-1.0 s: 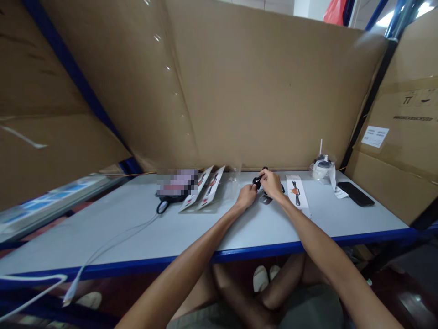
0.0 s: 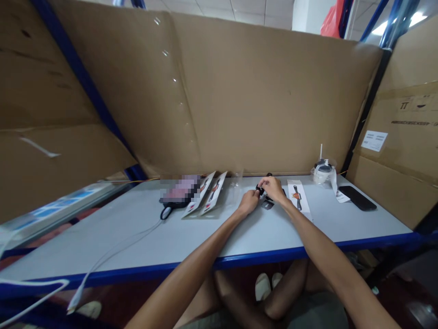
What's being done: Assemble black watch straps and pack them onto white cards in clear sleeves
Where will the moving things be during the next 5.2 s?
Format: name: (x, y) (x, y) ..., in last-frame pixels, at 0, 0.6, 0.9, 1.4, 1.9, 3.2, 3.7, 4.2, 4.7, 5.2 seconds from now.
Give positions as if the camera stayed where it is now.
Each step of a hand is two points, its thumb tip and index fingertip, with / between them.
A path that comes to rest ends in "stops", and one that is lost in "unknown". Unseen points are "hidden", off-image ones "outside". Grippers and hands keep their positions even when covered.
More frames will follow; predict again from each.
black two-handled strap-shaped piece: (260, 189) (260, 189) (260, 189) (259, 188) (257, 183) (259, 181) (268, 188) (256, 194) (260, 194) (256, 201)
small black cap plate: hidden hidden hidden hidden hidden (262, 179) (286, 166) (271, 194) (271, 196) (271, 199)
right hand: (264, 187)/(258, 187) (260, 188)/(258, 187) (261, 188)/(259, 186) (261, 188)/(258, 185) (271, 191)/(267, 191) (268, 177)/(268, 183) (286, 164)/(286, 167) (273, 191)/(268, 191) (266, 195)/(264, 195) (266, 178)/(268, 185)

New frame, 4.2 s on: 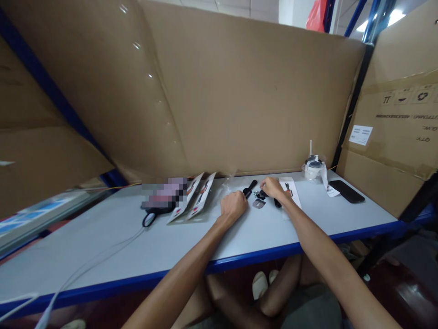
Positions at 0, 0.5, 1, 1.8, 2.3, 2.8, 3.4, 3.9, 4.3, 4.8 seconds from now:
white printed card: (202, 196) (202, 196) (202, 196) (215, 184) (217, 184) (226, 162) (250, 146) (236, 169) (223, 172) (222, 173)
left hand: (243, 196)/(242, 201) (249, 196)/(246, 198) (242, 179)/(243, 179) (221, 190)/(214, 185) (222, 187)/(211, 187) (234, 157)/(227, 163) (258, 146)/(248, 151) unknown
right hand: (265, 189)/(260, 190) (258, 193)/(255, 193) (257, 176)/(259, 183) (258, 175)/(258, 182) (258, 176)/(259, 182) (240, 185)/(239, 176) (246, 174)/(247, 165) (241, 176)/(240, 176) (235, 184)/(235, 177) (241, 182)/(239, 179)

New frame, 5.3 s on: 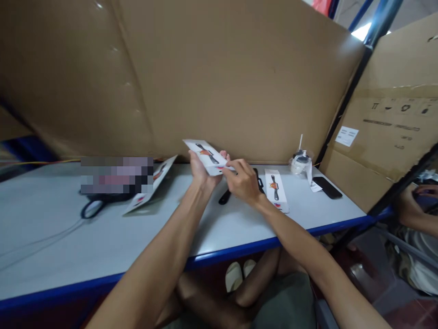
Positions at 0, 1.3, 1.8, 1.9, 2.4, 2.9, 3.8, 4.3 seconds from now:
black two-handled strap-shaped piece: hidden (218, 157) (240, 160) (247, 162) (262, 168) (259, 169) (257, 171) (247, 165)
white printed card: (207, 156) (275, 191) stops
clear plastic sleeve: hidden (219, 151) (239, 148) (243, 150) (203, 154) (201, 174) (204, 169) (196, 180)
left hand: (186, 152)/(212, 144) (205, 148)/(224, 148) (250, 155)/(246, 151) (252, 158)/(248, 152) (201, 156)/(197, 164) (204, 170)/(198, 176) (217, 171)/(210, 163) (250, 165)/(246, 177)
right hand: (226, 172)/(219, 174) (271, 190)/(268, 193) (242, 153)/(242, 160) (248, 151)/(248, 159) (259, 155)/(256, 160) (258, 157)/(255, 161) (256, 161)/(253, 163) (250, 158)/(249, 163)

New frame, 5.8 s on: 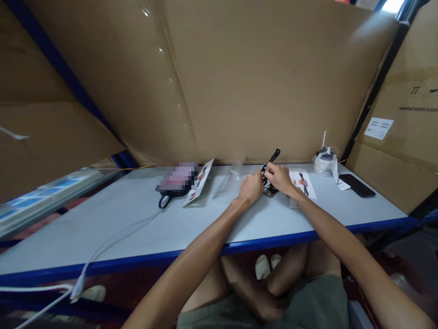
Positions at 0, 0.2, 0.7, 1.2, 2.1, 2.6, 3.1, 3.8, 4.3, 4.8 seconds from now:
right hand: (266, 173)/(265, 175) (266, 172)/(265, 174) (265, 171)/(263, 170) (266, 170)/(262, 170) (271, 171)/(263, 174) (269, 171)/(261, 173) (266, 171)/(260, 172) (259, 171)/(258, 171) (260, 171)/(256, 170) (261, 168)/(261, 168)

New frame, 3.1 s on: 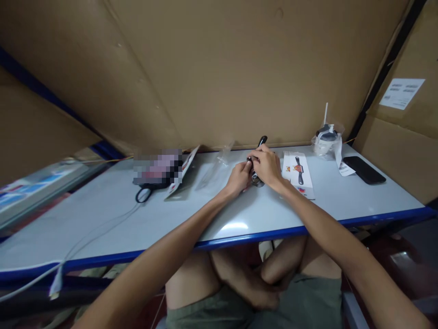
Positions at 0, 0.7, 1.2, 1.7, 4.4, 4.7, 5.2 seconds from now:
black two-handled strap-shaped piece: (253, 159) (250, 156) (250, 159) (252, 160) (246, 161) (246, 165) (246, 169)
right hand: (253, 157)/(247, 158) (245, 157)/(245, 157) (246, 157)/(242, 155) (247, 153)/(248, 154) (248, 164)/(244, 165) (243, 165)/(243, 170) (248, 170)/(244, 167)

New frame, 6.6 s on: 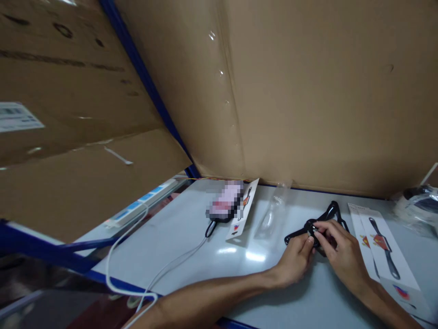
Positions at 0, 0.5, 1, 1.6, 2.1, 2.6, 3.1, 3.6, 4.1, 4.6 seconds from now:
black two-handled strap-shaped piece: (315, 229) (317, 231) (314, 230) (312, 229) (313, 227) (318, 234) (310, 225) (314, 229) (322, 244) (307, 234)
small black cap plate: hidden hidden hidden hidden hidden hidden hidden (318, 228) (360, 208) (334, 234)
small metal blade: hidden hidden hidden hidden hidden (319, 239) (319, 238) (322, 249) stops
left hand: (318, 234)/(314, 251) (318, 233)/(313, 252) (318, 232)/(314, 252) (319, 231)/(312, 251) (313, 228)/(306, 249) (324, 239)/(319, 254) (312, 228)/(307, 248) (314, 232)/(308, 255) (320, 248)/(308, 263) (298, 238)/(294, 241)
right hand: (320, 231)/(313, 228) (322, 232)/(312, 229) (317, 235)/(309, 234) (314, 233)/(308, 237) (332, 230)/(331, 231) (311, 232)/(315, 236) (322, 238)/(318, 227) (323, 225)/(321, 216) (363, 202)/(361, 204) (338, 238)/(331, 235)

